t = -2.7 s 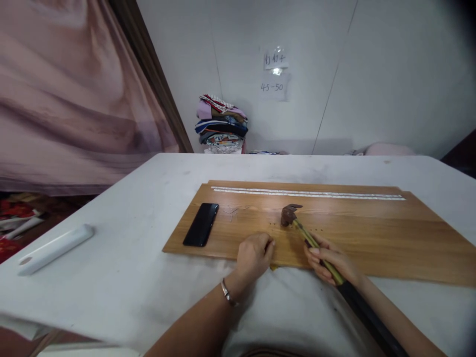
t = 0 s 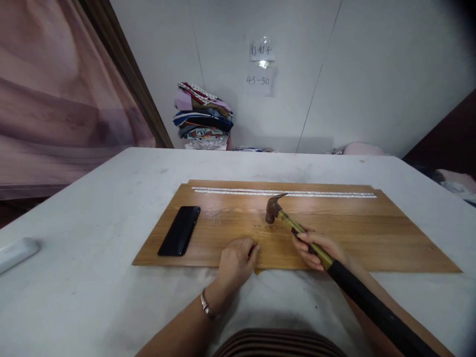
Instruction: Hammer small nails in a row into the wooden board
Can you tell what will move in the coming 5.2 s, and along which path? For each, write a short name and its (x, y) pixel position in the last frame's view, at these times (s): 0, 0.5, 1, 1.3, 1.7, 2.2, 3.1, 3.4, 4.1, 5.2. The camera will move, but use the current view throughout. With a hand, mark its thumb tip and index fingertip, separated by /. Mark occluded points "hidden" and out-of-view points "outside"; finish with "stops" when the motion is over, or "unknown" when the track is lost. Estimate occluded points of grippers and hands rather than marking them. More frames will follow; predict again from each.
claw hammer with yellow and black handle: (329, 265) (330, 270) (329, 270) (331, 270) (331, 270) (294, 218) (222, 276) (227, 274) (230, 271) (230, 268)
left hand: (256, 247)/(255, 252) (255, 247)/(255, 253) (255, 247)/(255, 253) (255, 247)/(255, 253) (256, 245)/(256, 251) (269, 161)/(276, 173) (262, 216)/(263, 232) (265, 215)/(265, 233) (268, 213)/(268, 231) (269, 212)/(269, 231)
right hand: (300, 237)/(294, 232) (299, 243)/(288, 235) (298, 244)/(285, 231) (300, 243)/(286, 230) (300, 242)/(288, 232) (271, 191)/(262, 178) (328, 207)/(327, 203) (325, 208)/(322, 206) stops

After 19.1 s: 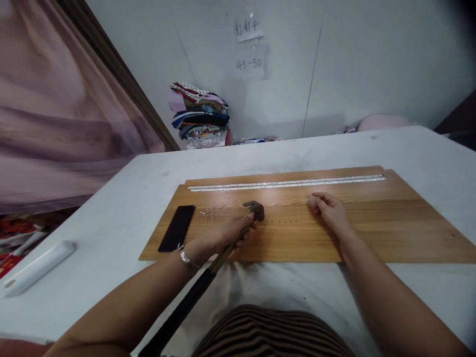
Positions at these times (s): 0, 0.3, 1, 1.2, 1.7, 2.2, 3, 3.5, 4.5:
claw hammer with yellow and black handle: (213, 269) (212, 268) (207, 270) (208, 272) (212, 271) (213, 270) (257, 194) (315, 231) (325, 260)
left hand: (253, 212)/(256, 229) (251, 210)/(254, 227) (246, 211)/(248, 228) (247, 214)/(249, 230) (252, 213)/(254, 230) (252, 213)/(255, 229) (231, 128)/(243, 142) (275, 177)/(294, 188) (234, 229)/(236, 234)
right hand: (315, 200)/(311, 196) (315, 200)/(311, 197) (315, 201)/(311, 196) (315, 200)/(311, 196) (315, 199)/(310, 196) (315, 200)/(311, 196) (304, 202)/(299, 191) (310, 204)/(285, 192) (288, 233)/(279, 227)

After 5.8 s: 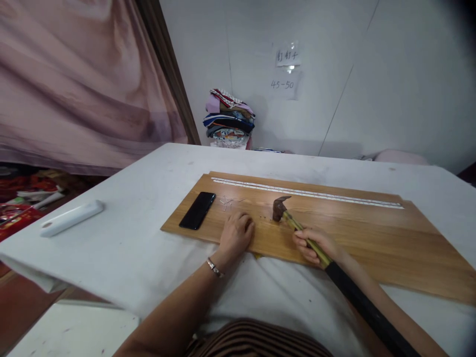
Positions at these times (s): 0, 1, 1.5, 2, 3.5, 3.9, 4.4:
claw hammer with yellow and black handle: (327, 263) (329, 265) (326, 266) (320, 271) stops
right hand: (295, 233)/(302, 241) (296, 235)/(297, 234) (296, 232)/(301, 236) (292, 235)/(298, 240) (293, 236)/(293, 236) stops

